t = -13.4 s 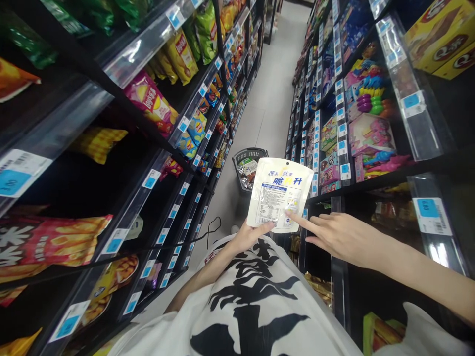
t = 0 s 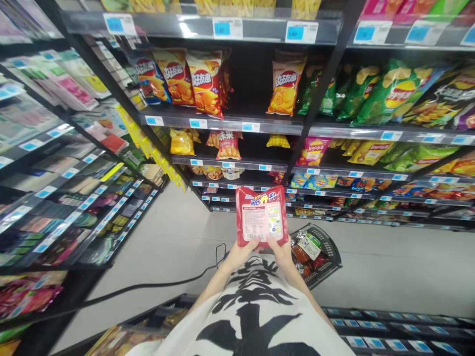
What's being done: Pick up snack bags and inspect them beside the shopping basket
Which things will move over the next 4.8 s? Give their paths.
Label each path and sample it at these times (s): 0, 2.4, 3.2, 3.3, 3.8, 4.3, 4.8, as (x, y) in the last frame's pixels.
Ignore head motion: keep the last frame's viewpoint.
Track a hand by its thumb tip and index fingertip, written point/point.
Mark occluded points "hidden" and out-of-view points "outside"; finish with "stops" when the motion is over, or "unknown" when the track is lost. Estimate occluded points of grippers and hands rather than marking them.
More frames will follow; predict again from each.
left hand: (260, 235)/(259, 244) (260, 234)/(262, 246) (260, 233)/(261, 246) (260, 233)/(261, 246) (259, 233)/(263, 243) (260, 234)/(264, 239) (260, 233)/(265, 226)
right hand: (265, 234)/(260, 237) (265, 231)/(266, 221) (265, 231)/(265, 226) (265, 231)/(265, 226) (265, 231)/(264, 227) (265, 230)/(266, 219) (261, 232)/(262, 231)

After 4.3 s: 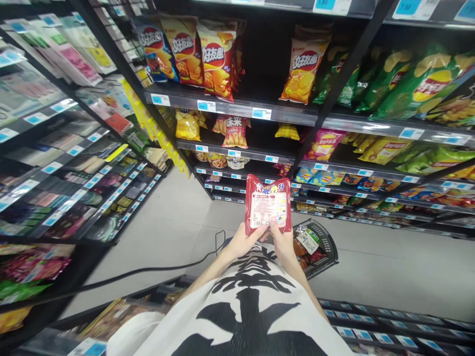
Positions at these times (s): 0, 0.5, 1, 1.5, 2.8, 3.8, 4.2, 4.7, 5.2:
left hand: (265, 226)/(269, 231) (265, 225)/(270, 218) (263, 224)/(266, 215) stops
right hand: (270, 222)/(271, 212) (266, 223)/(267, 223) (266, 222)/(265, 226) (267, 223)/(263, 224) (267, 225)/(258, 236) stops

